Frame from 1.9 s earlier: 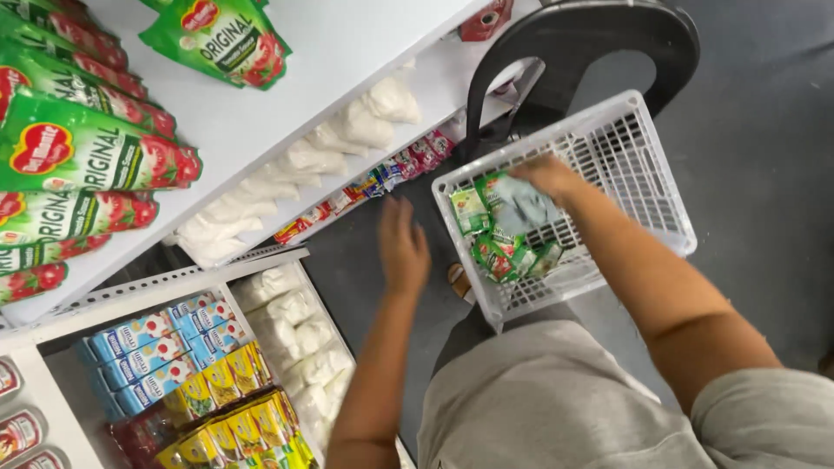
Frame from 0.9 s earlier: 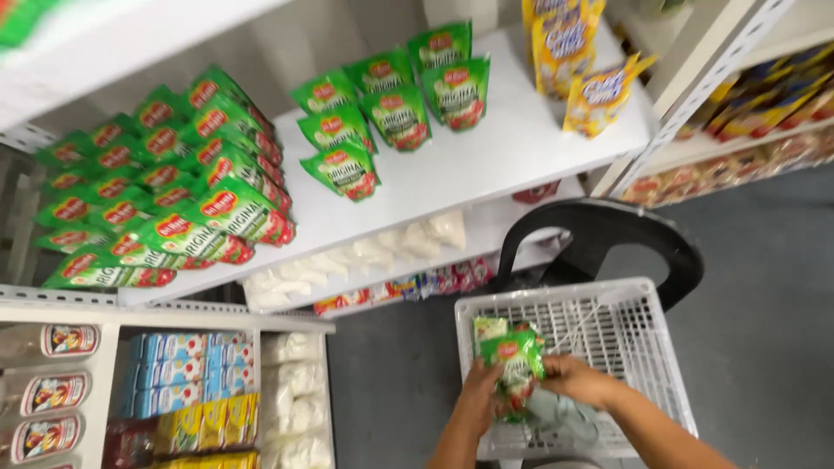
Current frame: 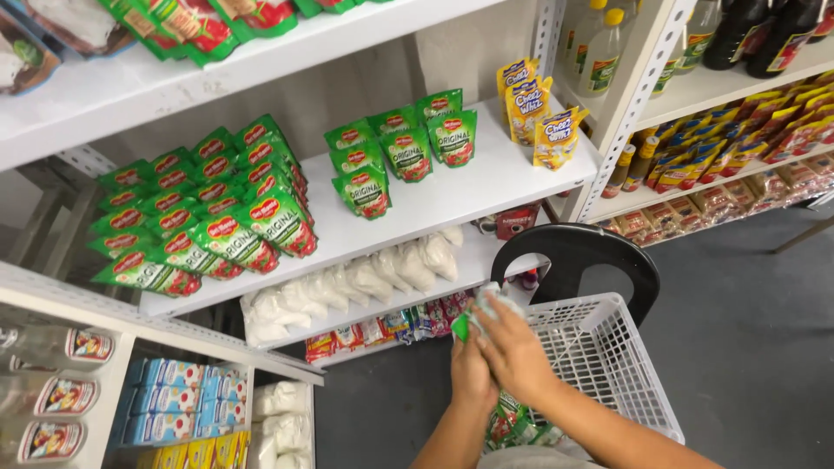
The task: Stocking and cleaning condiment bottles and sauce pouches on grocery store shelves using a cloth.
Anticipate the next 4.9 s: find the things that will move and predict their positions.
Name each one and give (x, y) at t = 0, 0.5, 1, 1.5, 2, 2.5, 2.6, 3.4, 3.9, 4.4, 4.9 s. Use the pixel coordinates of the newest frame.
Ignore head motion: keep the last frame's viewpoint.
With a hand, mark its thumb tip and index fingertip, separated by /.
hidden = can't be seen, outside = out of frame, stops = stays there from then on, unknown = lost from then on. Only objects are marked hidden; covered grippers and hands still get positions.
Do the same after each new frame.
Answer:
light blue cloth: (493, 307) (500, 363) (511, 371) (546, 346) (524, 359) (475, 235) (461, 207) (490, 236) (538, 419) (531, 413) (532, 302)
green tomato sauce pouch: (464, 328) (473, 330) (473, 329) (479, 341) (482, 348) (430, 219) (424, 188) (415, 172) stops
green tomato sauce pouch: hidden hidden hidden hidden hidden hidden hidden (499, 385) (503, 382) (495, 388) (461, 320)
left hand: (476, 328)/(480, 306) (477, 339)/(468, 308) (467, 335)/(474, 316) (463, 332)/(478, 331) (457, 331)/(475, 336) (415, 333)/(409, 319) (418, 341)/(413, 328) (470, 394)/(454, 377) (483, 435)/(461, 388) (468, 399)/(450, 381) (443, 315)/(461, 312)
right hand: (485, 337)/(483, 300) (489, 323)/(474, 334) (498, 343)/(488, 341) (522, 346)/(514, 330) (497, 360)/(492, 350) (457, 214)/(456, 210) (449, 186)/(448, 183) (480, 215)/(479, 214) (503, 416)/(516, 406) (495, 400)/(504, 388) (529, 299)/(524, 299)

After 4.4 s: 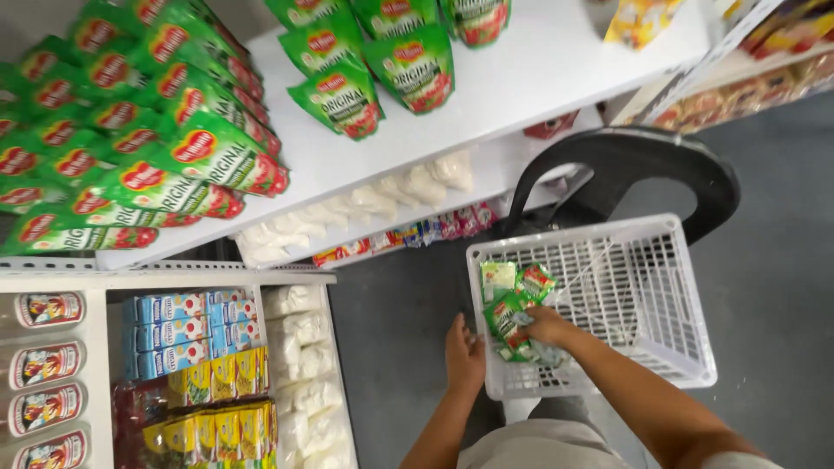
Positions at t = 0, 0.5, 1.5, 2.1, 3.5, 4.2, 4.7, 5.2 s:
light blue cloth: (545, 345) (578, 269) (498, 338) (577, 352) (552, 92) (582, 238) (545, 325) (534, 334)
green tomato sauce pouch: (509, 322) (484, 295) (535, 365) (515, 326) (533, 35) hidden hidden (482, 36)
green tomato sauce pouch: hidden hidden hidden hidden (527, 307) (527, 307) (520, 297) (512, 298)
left hand: (481, 338)/(462, 316) (460, 274)/(482, 266) (533, 377)/(531, 327) (473, 319)/(507, 304) (540, 169)/(520, 137) (496, 327)/(473, 294) (500, 343)/(483, 305) (499, 332)/(475, 295)
right hand: (509, 331)/(518, 315) (575, 266)/(567, 261) (534, 298)/(513, 307) (560, 322)/(555, 325) (536, 38)/(542, 24) (573, 211)/(574, 209) (534, 300)/(551, 294) (518, 307)/(513, 300)

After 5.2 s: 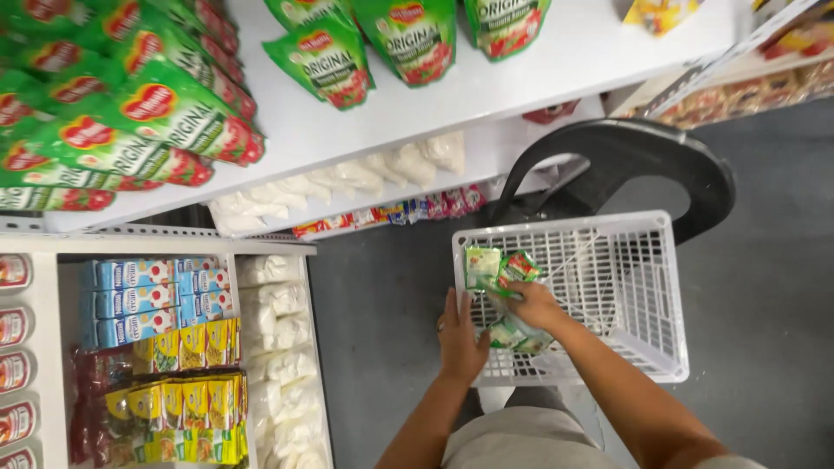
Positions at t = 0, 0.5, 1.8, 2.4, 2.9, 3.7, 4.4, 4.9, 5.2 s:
light blue cloth: (524, 331) (536, 300) (537, 340) (473, 247) (399, 146) (406, 137) (493, 213) hidden hidden
green tomato sauce pouch: (506, 293) (497, 292) (501, 358) (362, 219) (334, 105) (337, 70) (333, 76) stops
left hand: (490, 327)/(469, 288) (480, 276)/(491, 274) (493, 335)/(499, 323) (352, 196)/(366, 181) (326, 88)/(324, 66) (363, 116)/(331, 85) (362, 174)/(325, 146) (461, 334)/(462, 302) (462, 334)/(462, 306)
right hand: (510, 303)/(507, 295) (544, 289)/(531, 262) (526, 316)/(528, 293) (452, 217)/(457, 217) (371, 137)/(390, 90) (369, 108)/(384, 88) (472, 194)/(471, 181) (524, 331)/(527, 331) (500, 351)/(514, 345)

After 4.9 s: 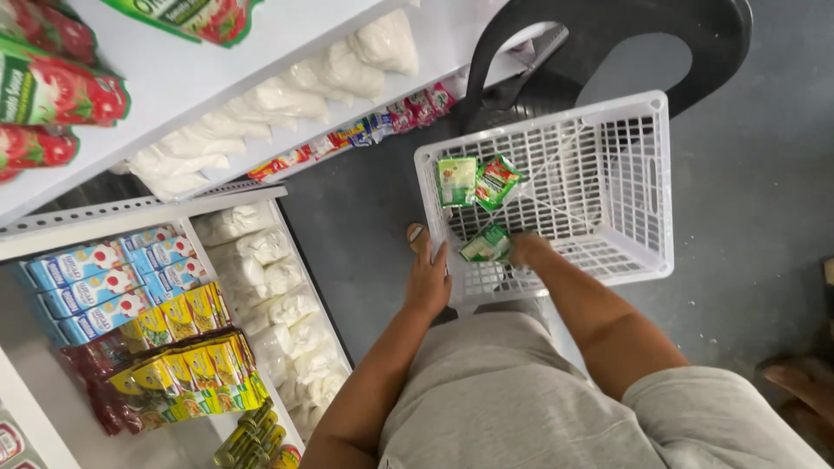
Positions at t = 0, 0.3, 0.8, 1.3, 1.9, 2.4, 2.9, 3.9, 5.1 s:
light blue cloth: hidden hidden hidden (472, 118) (370, 32) (371, 25) (370, 25) (365, 2) (366, 1)
green tomato sauce pouch: (195, 16) (195, 16) (195, 16) (195, 16) outside outside outside outside outside
left hand: (448, 277)/(445, 244) (450, 277)/(445, 248) (446, 274)/(445, 251) (327, 112)/(205, 100) (307, 18)/outside (306, 1)/outside (304, 1)/outside outside outside
right hand: (515, 258)/(519, 258) (494, 280)/(508, 272) (519, 262)/(520, 260) (449, 119)/(464, 86) outside outside outside outside outside

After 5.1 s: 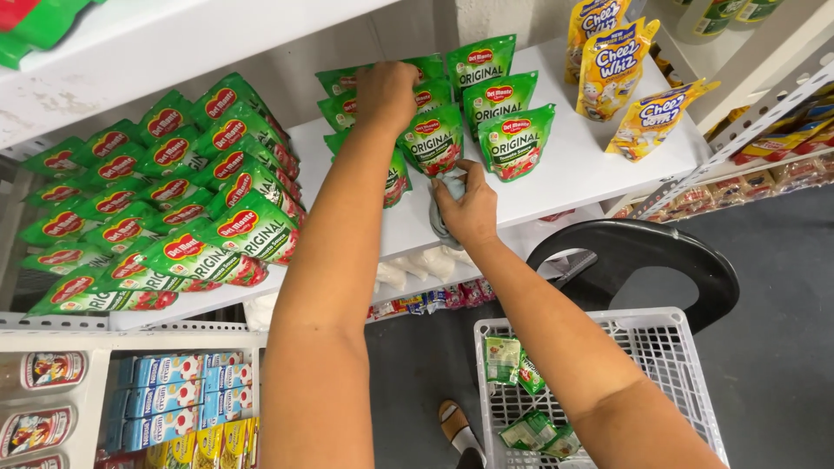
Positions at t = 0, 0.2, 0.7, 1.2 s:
light blue cloth: (446, 208) (448, 206) (473, 217) (506, 209)
left hand: (403, 95)/(412, 88) (409, 85)/(419, 82) (432, 183)/(435, 166) (442, 231)/(436, 213)
right hand: (437, 185)/(460, 165) (438, 182)/(461, 163) (462, 196)/(472, 183) (488, 183)/(494, 172)

